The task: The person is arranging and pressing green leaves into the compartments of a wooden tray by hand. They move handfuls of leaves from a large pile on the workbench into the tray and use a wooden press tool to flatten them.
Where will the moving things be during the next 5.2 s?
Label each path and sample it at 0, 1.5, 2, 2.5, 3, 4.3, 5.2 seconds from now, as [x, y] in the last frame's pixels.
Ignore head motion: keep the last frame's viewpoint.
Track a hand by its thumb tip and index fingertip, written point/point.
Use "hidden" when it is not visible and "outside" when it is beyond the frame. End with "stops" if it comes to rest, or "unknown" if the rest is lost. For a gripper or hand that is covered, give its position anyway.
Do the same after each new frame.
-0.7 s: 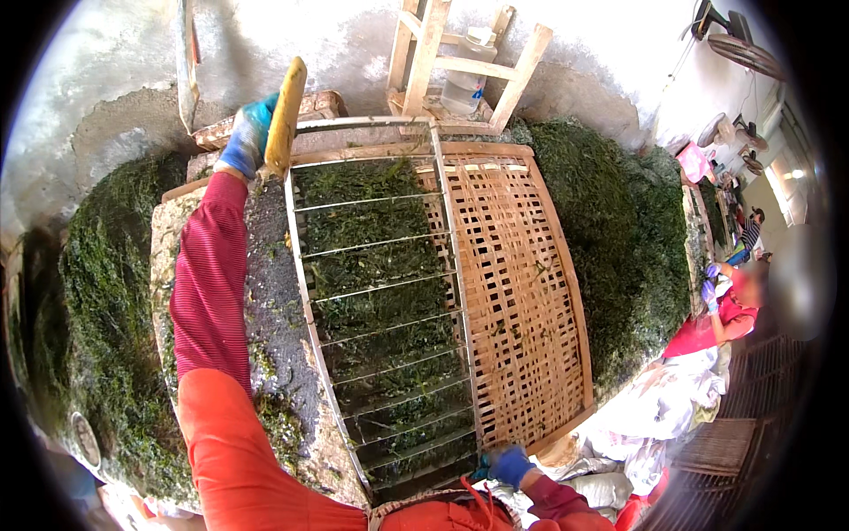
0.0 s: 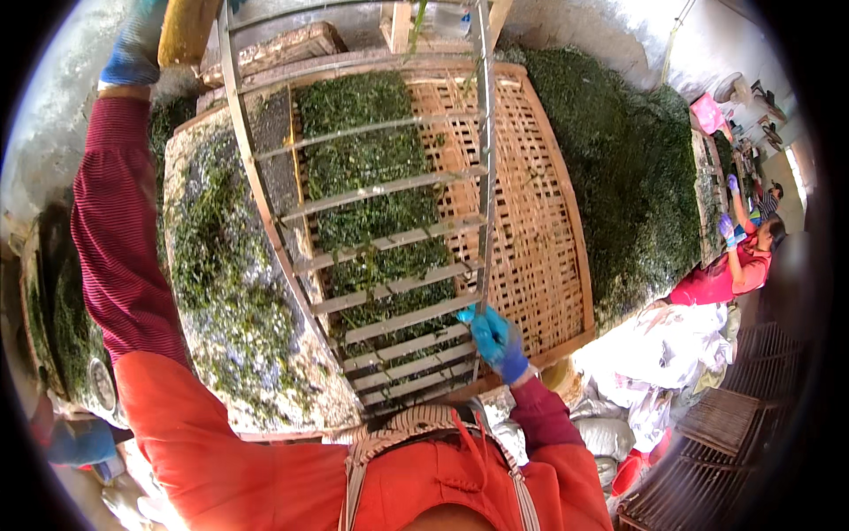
metal divider frame: [378, 212] [391, 304] [516, 229] [506, 212] [505, 220] [422, 228] [422, 228]
wooden press tool: [188, 24] outside [492, 256] [487, 243] [466, 264] [205, 390] [208, 375]
left hand: outside [251, 308]/[273, 153] [462, 237]/[462, 239] [468, 230]/[455, 240] [447, 251]/[438, 262] [199, 390]/[199, 376] [204, 370]/[208, 371]
right hand: [475, 321]/[471, 314] [533, 245]/[487, 193] [556, 246]/[546, 241] [542, 249]/[541, 249] [548, 243]/[551, 238] [354, 359]/[356, 356] [336, 290]/[333, 258]

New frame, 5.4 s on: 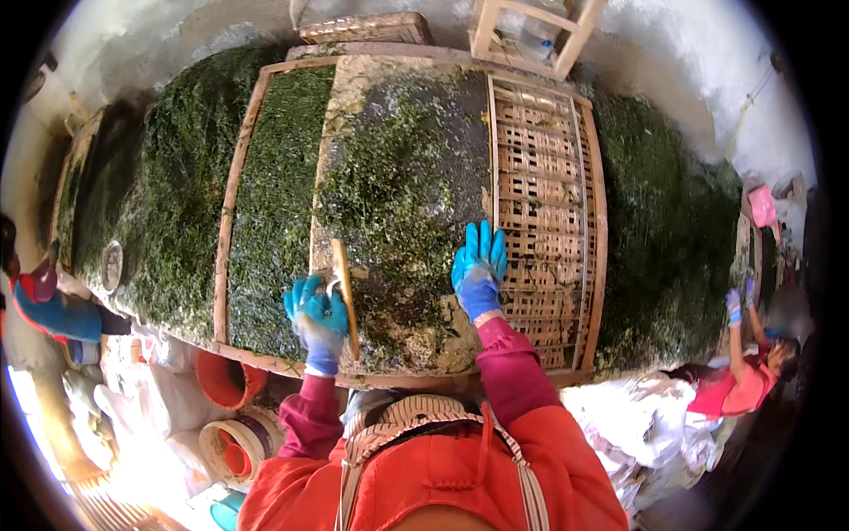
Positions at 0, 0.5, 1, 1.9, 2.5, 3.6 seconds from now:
wooden press tool: [345, 299] [387, 268] [431, 300] stops
flat leaf-covered board: [405, 212] [443, 194] stops
handful of green leaves: hidden hidden hidden [721, 286] [721, 286] [679, 293]
left hand: [336, 290]/[329, 298] [388, 243]/[372, 220] [580, 269]/[585, 252] [593, 245]/[601, 239] [649, 245]/[650, 217] [598, 304]/[602, 288]
right hand: [461, 250]/[473, 224] [432, 254]/[440, 223] [584, 340]/[599, 320] [636, 304]/[638, 301] [641, 291]/[647, 284] [630, 319]/[643, 305]

